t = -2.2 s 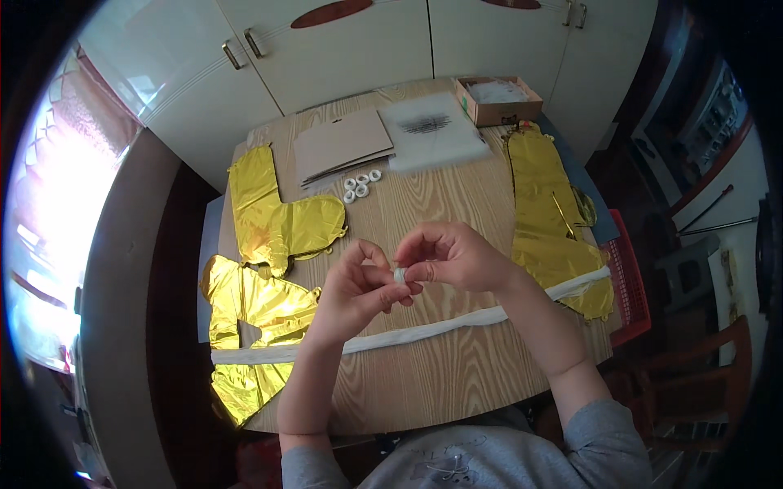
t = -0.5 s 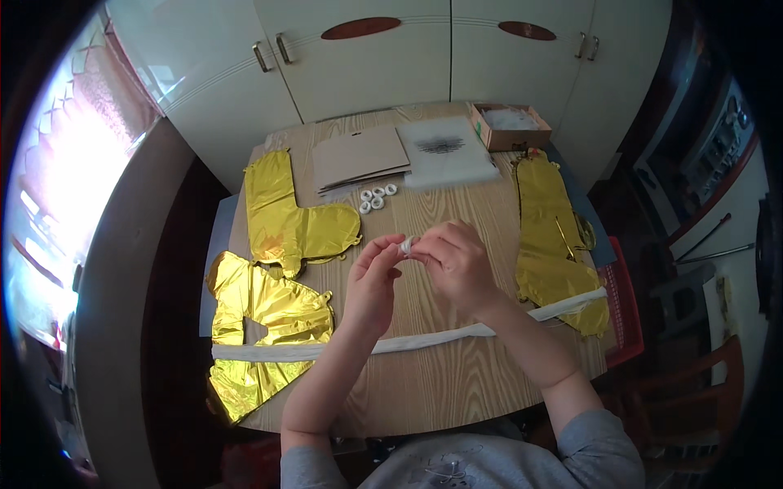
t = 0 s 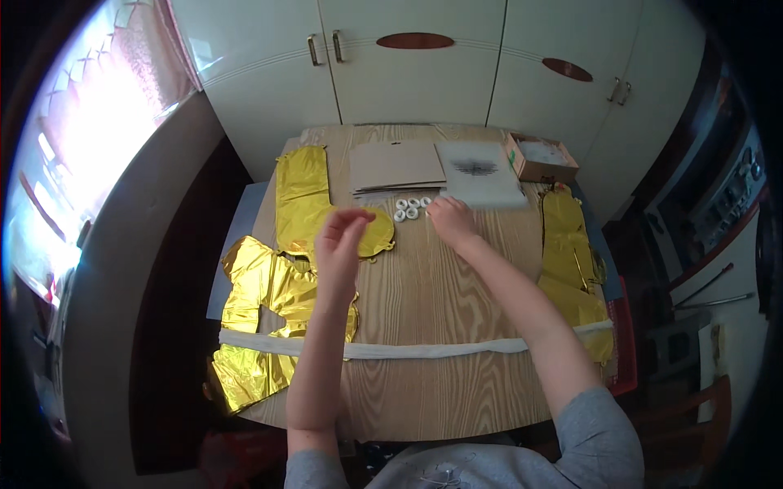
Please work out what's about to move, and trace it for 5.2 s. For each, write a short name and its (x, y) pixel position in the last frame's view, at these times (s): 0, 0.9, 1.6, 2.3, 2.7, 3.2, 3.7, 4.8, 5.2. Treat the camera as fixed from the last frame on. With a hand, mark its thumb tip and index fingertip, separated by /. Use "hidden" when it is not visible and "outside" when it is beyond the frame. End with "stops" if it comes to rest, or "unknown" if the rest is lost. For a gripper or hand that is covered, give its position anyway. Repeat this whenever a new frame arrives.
white ribbon coil: hidden hidden hidden hidden (437, 339) (459, 326) (470, 302) (441, 289) (453, 295)
left hand: (364, 222)/(366, 214) (401, 224)/(397, 218) (403, 228)/(399, 213) (422, 339)/(422, 332) (432, 349)/(430, 341) (437, 315)/(440, 319) (437, 308)/(428, 310) (429, 274)/(434, 276) (439, 298)/(439, 302)
right hand: (436, 213)/(435, 214) (422, 214)/(422, 212) (429, 212)/(427, 206) (441, 344)/(442, 340) (445, 340)/(447, 335) (468, 345)/(466, 346) (506, 297)/(494, 297) (455, 307)/(454, 307) (462, 297)/(466, 297)

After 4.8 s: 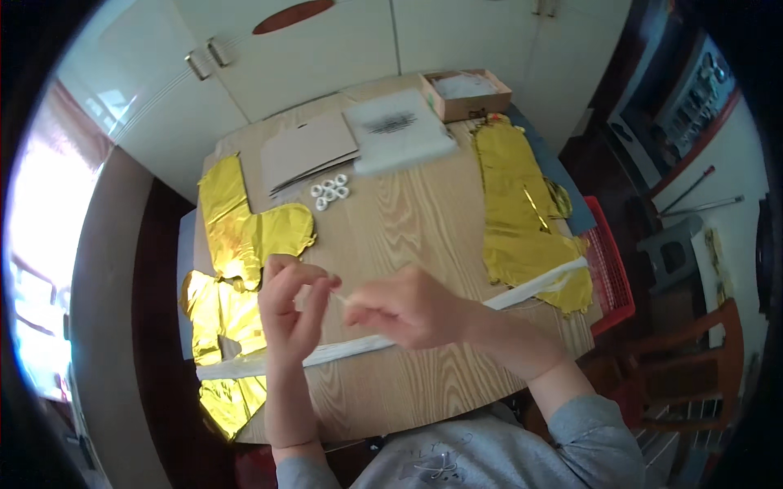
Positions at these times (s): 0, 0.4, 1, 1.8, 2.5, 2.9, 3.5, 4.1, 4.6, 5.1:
white ribbon coil: (339, 296) (354, 300) (349, 288) (348, 297) (338, 261) (344, 269) (348, 259) (342, 256) (345, 274) (351, 254)
left hand: (323, 282)/(329, 283) (337, 308)/(342, 311) (336, 283)/(346, 280) (338, 300)/(348, 291) (332, 273)/(343, 272) (337, 278)/(343, 272) (344, 276)/(352, 256) (342, 276)/(348, 253) (340, 295)/(350, 276) (349, 277)/(354, 247)
right hand: (356, 314)/(359, 312) (362, 301)/(372, 297) (355, 305)/(361, 300) (358, 272)/(366, 268) (353, 304)/(360, 300) (358, 292)/(364, 294) (365, 281)/(369, 279) (356, 284)/(360, 278) (359, 271)/(360, 262) (362, 272)/(373, 267)

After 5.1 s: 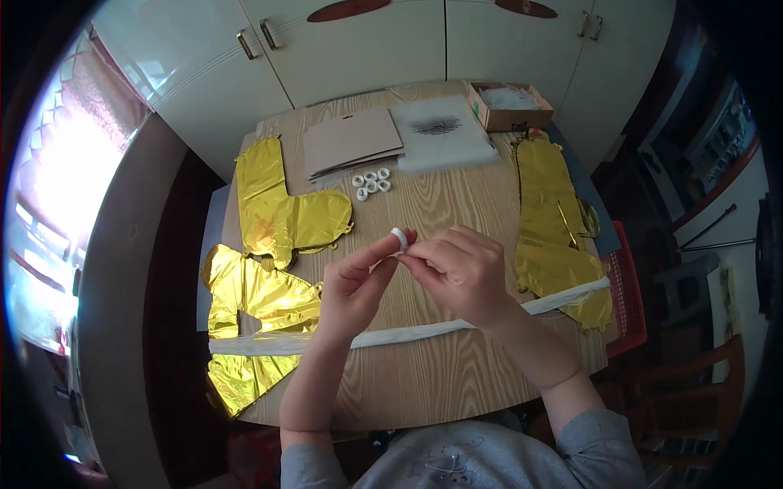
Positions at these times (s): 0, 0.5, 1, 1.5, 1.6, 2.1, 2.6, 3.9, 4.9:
white ribbon coil: (400, 240) (405, 261) (402, 283) (365, 251) (367, 211) hidden hidden hidden hidden
left hand: (394, 263)/(402, 234) (410, 271)/(411, 264) (407, 292)/(399, 281) (361, 262)/(347, 247) (336, 240)/(323, 230) (279, 252)/(275, 249) (272, 252)/(270, 249) (384, 304)/(382, 298) (424, 310)/(420, 301)
right hand: (408, 258)/(421, 254) (413, 261)/(416, 248) (417, 277)/(406, 275) (379, 246)/(376, 237) (379, 208)/(377, 202) (369, 181)/(370, 179) (373, 179)/(369, 175) (436, 323)/(438, 320) (440, 289)/(440, 290)

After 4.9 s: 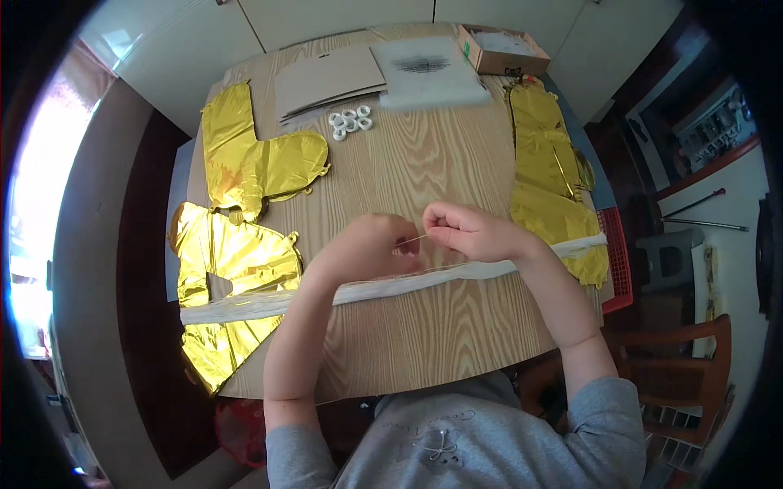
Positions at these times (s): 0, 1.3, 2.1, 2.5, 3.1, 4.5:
white ribbon coil: (410, 241) (337, 146) (383, 201) (388, 219) (388, 209) (383, 214)
left hand: (415, 260)/(410, 249) (332, 181)/(342, 160) (349, 194)/(357, 185) (357, 223)/(371, 205) (365, 213)/(369, 192) (378, 227)/(392, 215)
right hand: (432, 235)/(433, 237) (393, 239)/(393, 229) (400, 234)/(401, 230) (402, 221)/(401, 219) (400, 231)/(399, 228) (405, 203)/(405, 206)

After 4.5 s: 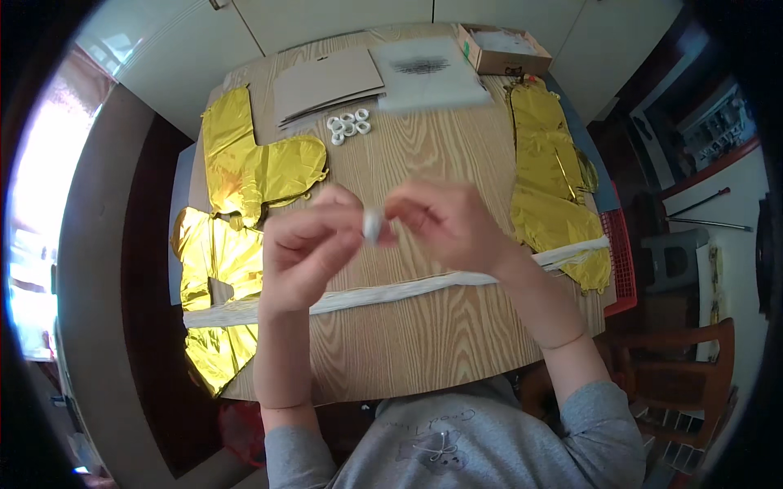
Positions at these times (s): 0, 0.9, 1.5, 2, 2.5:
white ribbon coil: (372, 226) (373, 181) (379, 190) (385, 206) (383, 187)
left hand: (367, 240)/(380, 228) (362, 203)/(374, 191) (365, 210)/(376, 189) (378, 224)/(391, 210) (378, 210)/(384, 183)
right hand: (394, 214)/(395, 216) (389, 212)/(395, 206) (390, 213)/(396, 205) (391, 199)/(397, 192) (393, 207)/(408, 201)

